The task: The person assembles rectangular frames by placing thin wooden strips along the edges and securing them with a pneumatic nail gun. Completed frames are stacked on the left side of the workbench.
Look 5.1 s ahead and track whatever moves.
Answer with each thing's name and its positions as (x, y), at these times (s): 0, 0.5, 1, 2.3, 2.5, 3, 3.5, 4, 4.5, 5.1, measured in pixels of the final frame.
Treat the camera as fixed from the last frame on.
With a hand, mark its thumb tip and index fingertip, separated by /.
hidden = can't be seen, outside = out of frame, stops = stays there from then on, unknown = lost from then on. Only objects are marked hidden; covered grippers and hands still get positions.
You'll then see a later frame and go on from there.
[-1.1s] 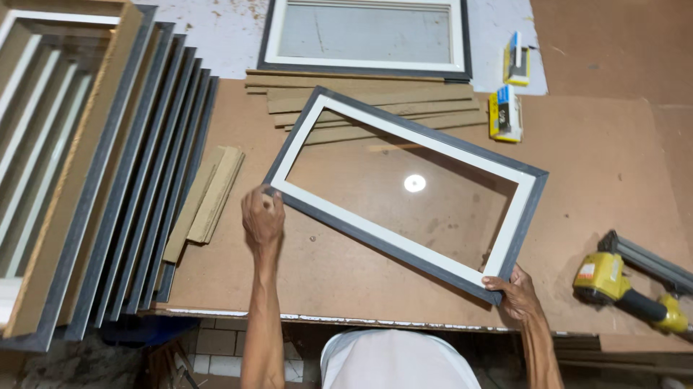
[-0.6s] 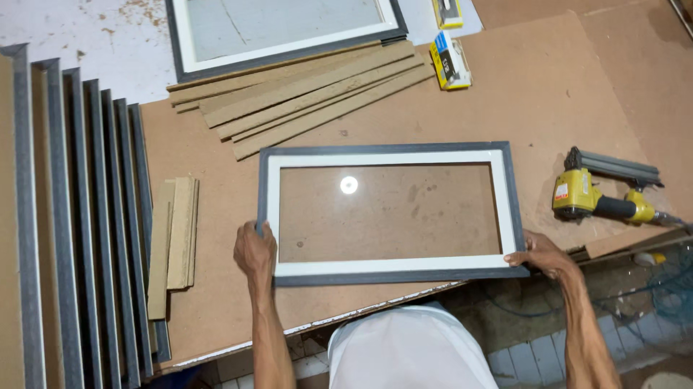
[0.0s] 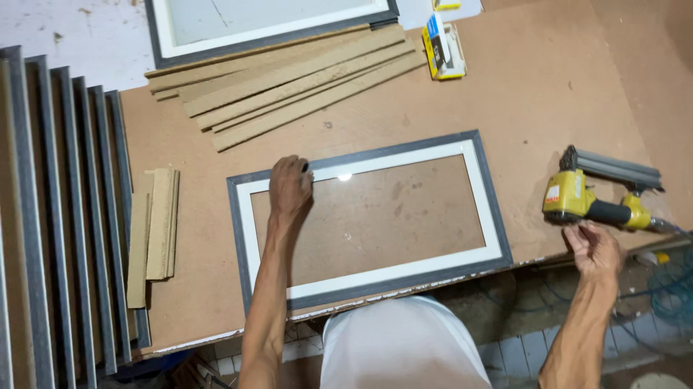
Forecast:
yellow pneumatic nail gun: (596, 197) (596, 185) (569, 169) (567, 163) (566, 162) (555, 159) (497, 165) (468, 161) (460, 167) (388, 174)
long thin wooden strip: (322, 104) (320, 105) (318, 122) (357, 166) (355, 168) (354, 166) (354, 164) (351, 164) (349, 165) (351, 170)
left hand: (307, 171)/(301, 160) (312, 120)/(304, 100) (314, 135)/(306, 122) (344, 176)/(350, 166) (345, 175)/(350, 167) (343, 176)/(349, 165) (345, 173)/(352, 166) (346, 172)/(355, 166) (344, 175)/(355, 168) (353, 176)/(364, 169)
right hand: (587, 213)/(587, 210) (603, 194)/(608, 191) (577, 191)/(594, 182) (550, 176)/(554, 180) (552, 178)/(557, 179) (544, 177)/(551, 178) (507, 185)/(514, 184) (485, 186)/(492, 184) (478, 194)/(483, 196) (428, 202)/(430, 201)

